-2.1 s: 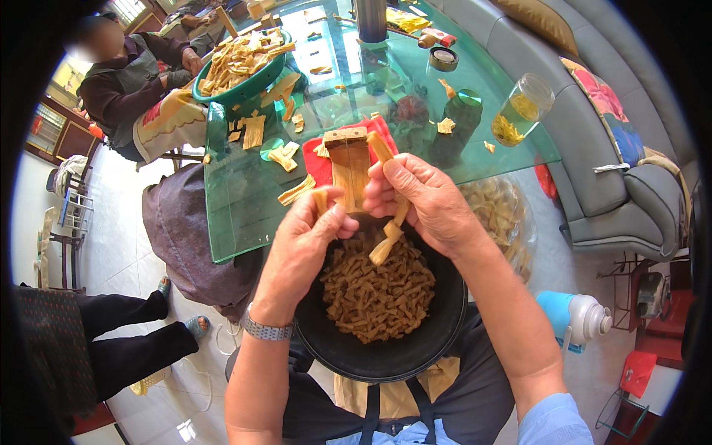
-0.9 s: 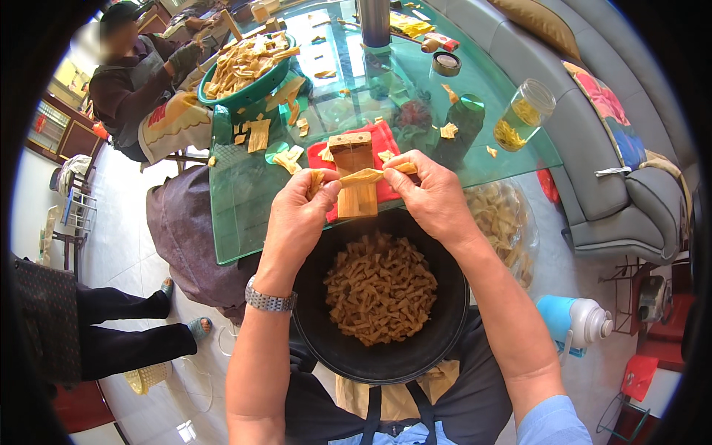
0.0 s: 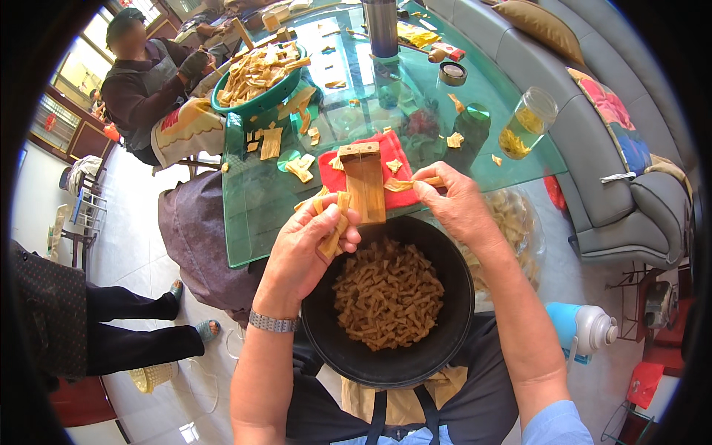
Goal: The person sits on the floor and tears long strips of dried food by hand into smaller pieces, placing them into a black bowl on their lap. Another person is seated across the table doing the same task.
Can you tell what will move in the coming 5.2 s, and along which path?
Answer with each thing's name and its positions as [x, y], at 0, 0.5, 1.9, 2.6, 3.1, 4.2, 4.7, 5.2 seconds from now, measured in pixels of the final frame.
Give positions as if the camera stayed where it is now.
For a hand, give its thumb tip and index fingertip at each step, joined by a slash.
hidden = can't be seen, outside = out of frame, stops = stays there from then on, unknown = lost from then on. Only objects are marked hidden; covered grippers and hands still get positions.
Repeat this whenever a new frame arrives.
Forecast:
short tofu skin strip: [333, 225] [347, 228] [359, 247] hidden hidden hidden hidden hidden
narrow tofu skin offcut: [405, 184] [424, 138] stops
clear plastic bag of tofu skin strips: [508, 239] [508, 239] [508, 239] [508, 239] [508, 239] [508, 239] [524, 235] [501, 244]
left hand: [329, 206]/[344, 196] [340, 214]/[353, 204] [347, 219]/[368, 228] [293, 312]/[292, 300] [264, 333]/[267, 331] [233, 337]/[238, 341] stops
right hand: [417, 183]/[418, 181] [444, 152]/[453, 121] [369, 276]/[387, 272] [467, 331]/[469, 326] [440, 328]/[442, 327] [447, 300]/[451, 287] [495, 256]/[497, 245] [465, 296]/[466, 293]

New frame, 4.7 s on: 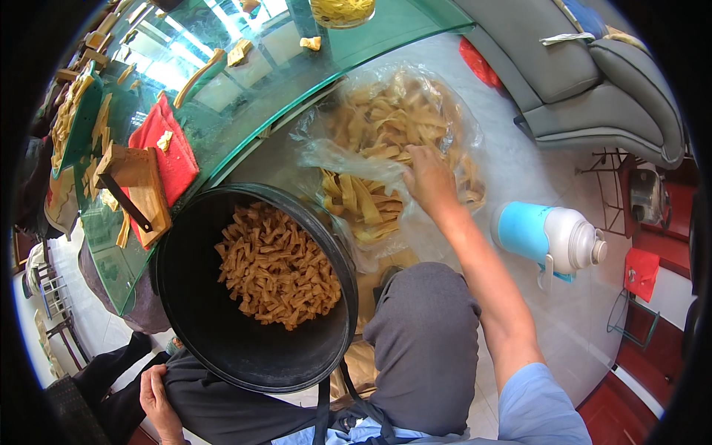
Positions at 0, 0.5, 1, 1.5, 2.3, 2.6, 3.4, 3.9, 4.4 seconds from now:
long tofu skin strip: hidden hidden [364, 226] [354, 201] hidden hidden hidden hidden hidden
clear plastic bag of tofu skin strips: [395, 150] [397, 159] [404, 163] stops
left hand: [153, 372]/[164, 372] [155, 375]/[165, 374] [155, 373]/[166, 373] [161, 365]/[170, 365] [226, 414]/[176, 374] unknown
right hand: [407, 169]/[405, 154] [390, 225]/[391, 219] [360, 216]/[366, 212] [371, 211]/[367, 208] unknown

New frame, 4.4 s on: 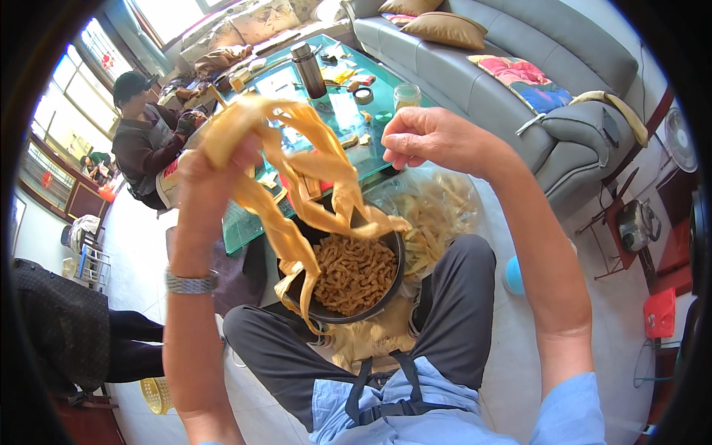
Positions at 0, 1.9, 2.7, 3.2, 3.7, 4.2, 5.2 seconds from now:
long tofu skin strip: [284, 172] [352, 145] [338, 156] [371, 170] [316, 227] [347, 231] [346, 299]
left hand: [261, 149]/[259, 134] [232, 243]/[234, 237] [284, 216]/[285, 208] [308, 231]/[303, 227] [309, 231]/[310, 220] [311, 253]/[298, 236] [344, 303]/[342, 303]

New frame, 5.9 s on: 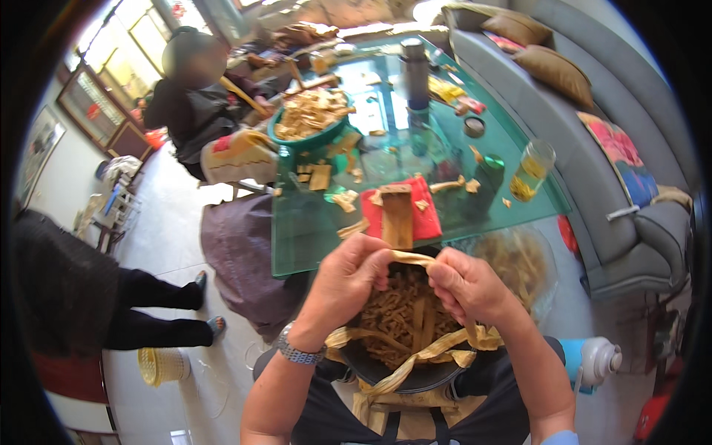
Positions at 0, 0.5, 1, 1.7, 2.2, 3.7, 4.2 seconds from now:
long tofu skin strip: [412, 260] [414, 256] [413, 255] [408, 256] [399, 270] [410, 330] [402, 232]
left hand: [387, 256]/[390, 255] [413, 275]/[417, 271] [405, 256]/[415, 259] [404, 264]/[412, 252] [398, 266]/[401, 256] [403, 335]/[385, 346] [387, 239]/[388, 232]
right hand: [429, 268]/[435, 287] [416, 263]/[407, 246] [411, 274]/[411, 255] [415, 257]/[408, 258] [398, 289]/[410, 268] [419, 329]/[434, 320] [431, 235]/[420, 222]

